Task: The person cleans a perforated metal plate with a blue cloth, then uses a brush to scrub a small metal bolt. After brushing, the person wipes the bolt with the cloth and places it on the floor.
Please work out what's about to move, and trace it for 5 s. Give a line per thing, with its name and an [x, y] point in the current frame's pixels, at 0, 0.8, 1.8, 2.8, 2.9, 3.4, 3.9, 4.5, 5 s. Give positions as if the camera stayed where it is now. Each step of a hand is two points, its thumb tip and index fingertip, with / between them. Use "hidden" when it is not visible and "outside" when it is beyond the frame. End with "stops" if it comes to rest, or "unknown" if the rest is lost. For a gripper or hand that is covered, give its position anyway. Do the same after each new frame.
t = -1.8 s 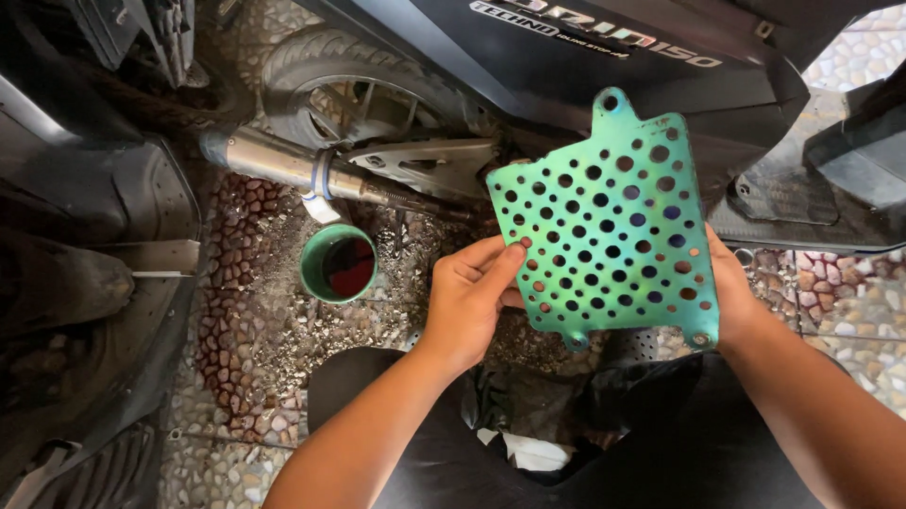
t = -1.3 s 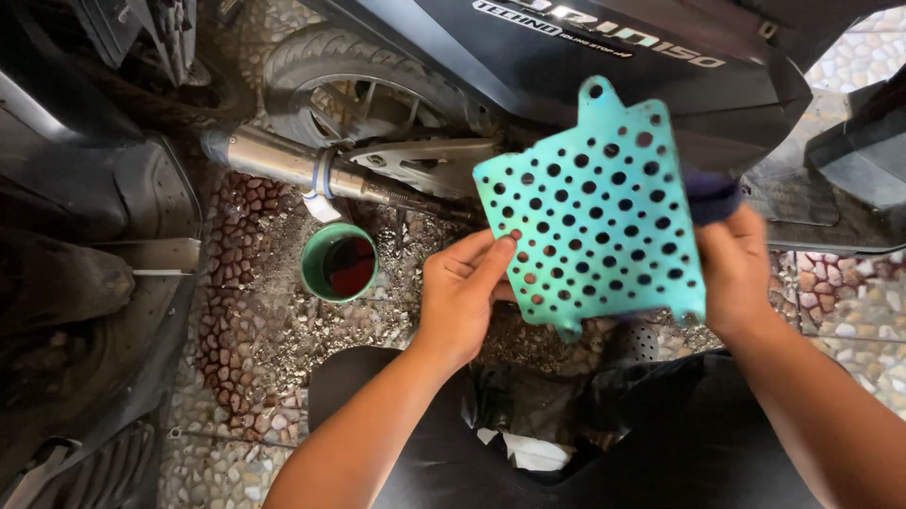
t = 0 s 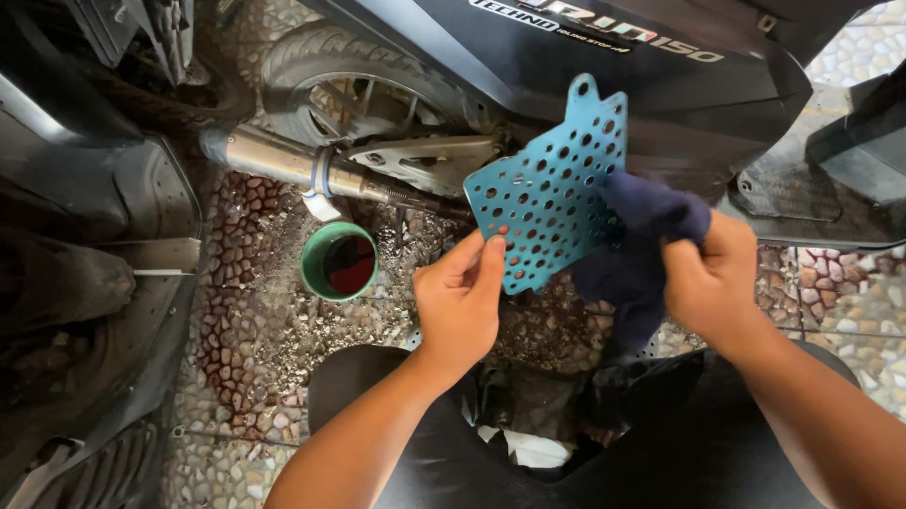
teal perforated metal plate: [552, 198] [580, 226] [587, 228] [600, 244] [600, 245] [600, 249] [596, 250] [555, 199] [562, 206]
dark blue cloth: [637, 252] [631, 267] [695, 216] [705, 223] [699, 226] [699, 226] [695, 233] [627, 295] [668, 263]
left hand: [500, 246]/[505, 220] [523, 259]/[527, 235] [497, 241]/[516, 227] [510, 246]/[531, 231] [511, 246]/[532, 234] [511, 247]/[531, 236] [511, 246]/[529, 236] [476, 231]/[488, 212] [481, 228]/[485, 203]
right hand: [674, 236]/[640, 210] [621, 232]/[624, 220] [658, 235]/[648, 209] [666, 232]/[654, 212] [649, 238]/[642, 210] [650, 230]/[647, 193] [633, 241]/[650, 204] [652, 213]/[632, 201] [628, 247]/[634, 246]

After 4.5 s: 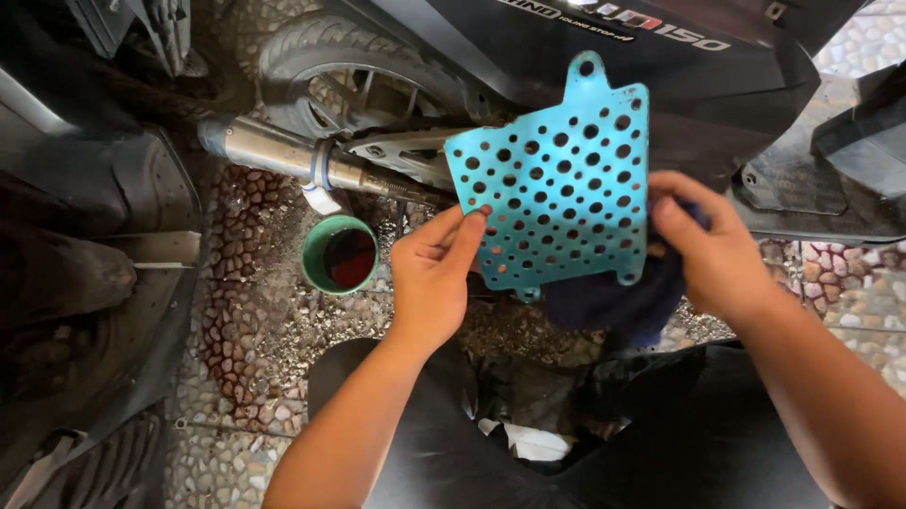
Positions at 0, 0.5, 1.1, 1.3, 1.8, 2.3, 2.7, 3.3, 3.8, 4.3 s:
teal perforated metal plate: [558, 191] [565, 198] [524, 217] [522, 220] [522, 190] [492, 194] [549, 176] [571, 223] [564, 255] [526, 213]
dark blue cloth: [630, 290] [674, 257] [627, 278] [622, 284] [604, 259] [581, 331] [682, 201] [611, 277] [662, 228] [636, 207]
left hand: [476, 223]/[489, 203] [482, 220]/[486, 194] [541, 244]/[434, 171] [542, 239]/[440, 169] [545, 233]/[442, 140] [405, 173]/[532, 123] [470, 171]/[578, 148] [541, 266]/[574, 120] [500, 292]/[608, 178] [454, 213]/[567, 177]
right hand: [657, 206]/[638, 194] [632, 241]/[638, 240] [584, 266]/[599, 259] [578, 276]/[592, 268] [568, 244]/[582, 237] [607, 231]/[569, 226] outside/[866, 34] [602, 166]/[626, 65] [776, 3]/outside [798, 134]/[701, 76]

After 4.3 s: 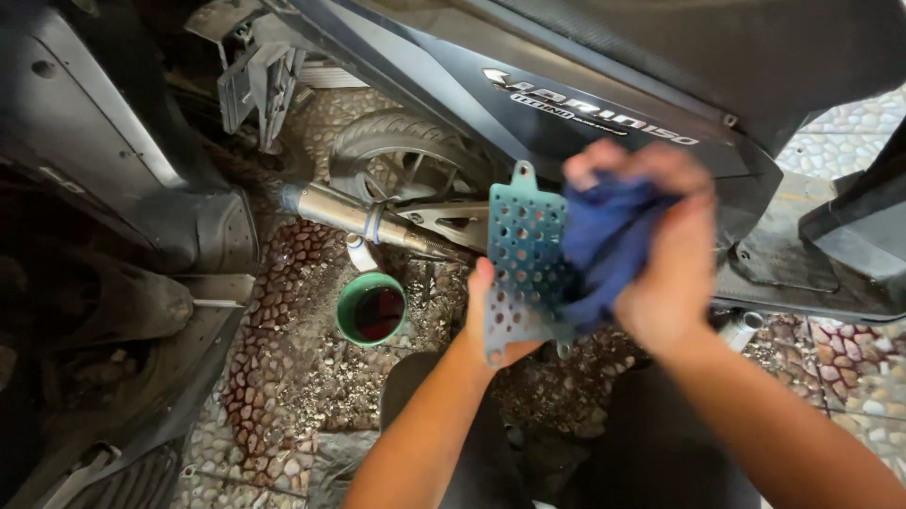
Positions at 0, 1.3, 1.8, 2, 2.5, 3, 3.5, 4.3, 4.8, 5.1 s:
teal perforated metal plate: [534, 264] [491, 264] [528, 246] [562, 215] [562, 258] [531, 239] [556, 241] [512, 229] [542, 246] [551, 263]
dark blue cloth: [612, 247] [523, 305] [594, 266] [617, 294] [629, 303] [635, 271] [589, 282] [620, 278] [570, 252] [595, 226]
left hand: [480, 257]/[566, 242] [492, 272]/[452, 219] [511, 270]/[460, 175] [428, 233]/[452, 174] [481, 236]/[520, 244] [451, 230]/[487, 219] [478, 249]/[518, 239] [426, 230]/[469, 215] [473, 247]/[503, 230] [486, 251]/[523, 240]
right hand: [703, 202]/[647, 169] [496, 358]/[505, 293] [582, 300]/[576, 268] [634, 251]/[633, 249] [618, 241]/[616, 250] [717, 201]/[674, 196] [516, 339]/[517, 263] [685, 227]/[662, 250] [546, 300]/[535, 251] [580, 261]/[575, 220]

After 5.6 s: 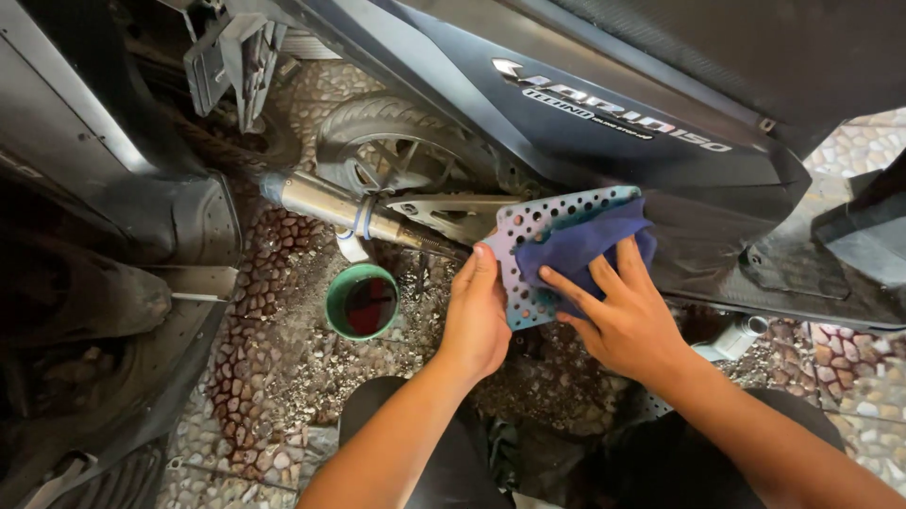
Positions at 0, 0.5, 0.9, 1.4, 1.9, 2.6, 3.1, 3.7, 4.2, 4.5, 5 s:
teal perforated metal plate: [566, 254] [563, 256] [571, 262] [533, 237] [547, 256] [514, 326] [484, 341] [466, 337] [461, 330] stops
dark blue cloth: hidden hidden hidden [663, 244] [647, 389] [595, 376] [517, 402] [493, 414] [522, 401] [550, 388] [550, 388]
left hand: [478, 244]/[518, 226] [474, 246]/[516, 231] [495, 254]/[530, 236] [430, 231]/[476, 217] [442, 234]/[484, 224] [448, 288]/[441, 275] [482, 283]/[472, 270] [483, 272]/[475, 260] [477, 267]/[473, 259] stops
right hand: [561, 316]/[539, 271] [576, 299]/[558, 257] [570, 303]/[550, 256] [713, 219]/[693, 229] [616, 280]/[611, 267] [561, 330]/[560, 330] [501, 366]/[509, 365] [478, 375]/[485, 390] [534, 401]/[541, 393] [546, 363]/[553, 355] [515, 365]/[509, 356]

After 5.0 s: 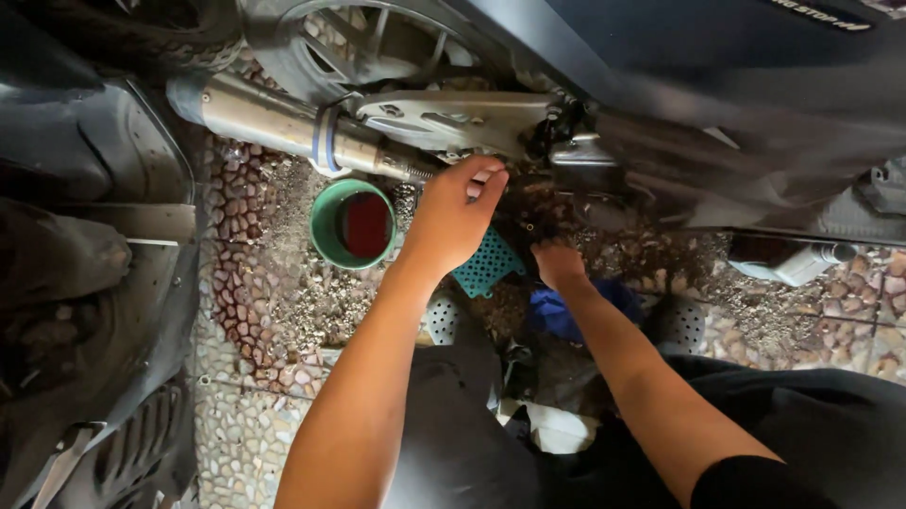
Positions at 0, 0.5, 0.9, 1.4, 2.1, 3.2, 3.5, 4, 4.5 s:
small brass-colored bolt: hidden hidden [580, 293] [715, 294] [698, 353] [703, 364] [711, 342] [655, 298] [592, 210]
left hand: [503, 177]/[501, 167] [514, 171]/[514, 163] [569, 184]/[572, 170] [678, 327]/[696, 264] [664, 350]/[699, 313] [701, 427]/[695, 348] [687, 393]/[695, 368] [662, 347]/[664, 307] [596, 233]/[595, 186]
right hand: [544, 261]/[538, 251] [545, 243]/[542, 229] [579, 319]/[569, 290] [716, 317]/[737, 270] [696, 360]/[750, 345] [696, 355]/[736, 341] [706, 345]/[701, 299] [681, 283]/[647, 277] [580, 292]/[585, 287]

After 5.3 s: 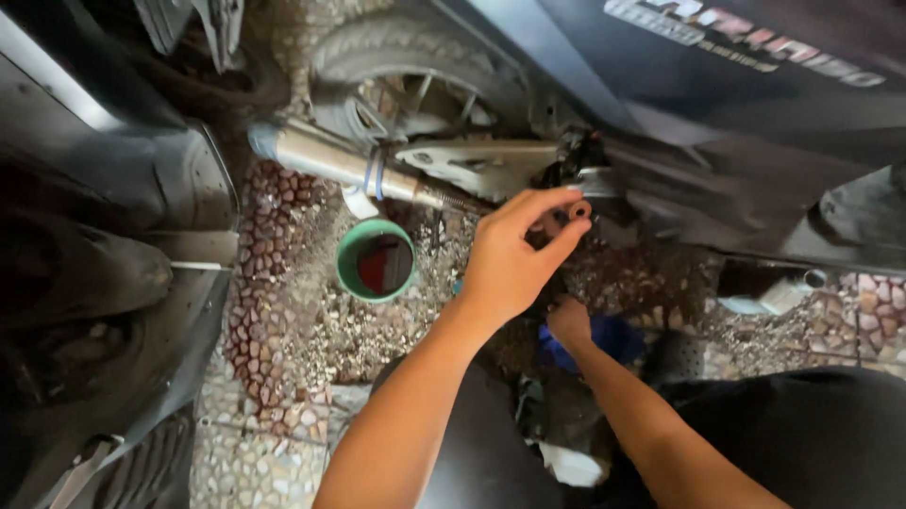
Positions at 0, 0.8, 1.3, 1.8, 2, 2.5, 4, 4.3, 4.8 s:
small brass-colored bolt: [579, 211] [588, 219] [630, 227] [647, 260] [626, 254] [616, 253] [628, 265] stops
dark-handled brush: hidden [674, 302] [815, 228] [905, 377] [800, 298] [851, 336] [743, 295] [705, 307] [711, 292]
left hand: [582, 226]/[576, 194] [593, 229]/[603, 207] [629, 244]/[639, 210] [632, 271]/[641, 220] [621, 264]/[616, 228] [618, 263]/[598, 226] [617, 274]/[637, 248] [598, 288]/[644, 253] [603, 281]/[639, 245]
right hand: [550, 305]/[559, 300] [652, 303]/[648, 296] [821, 235]/[802, 212] outside/[839, 357] [783, 302]/[797, 280] [851, 334]/[905, 323] [733, 315]/[732, 285] [701, 327]/[702, 299] [696, 306]/[703, 277]

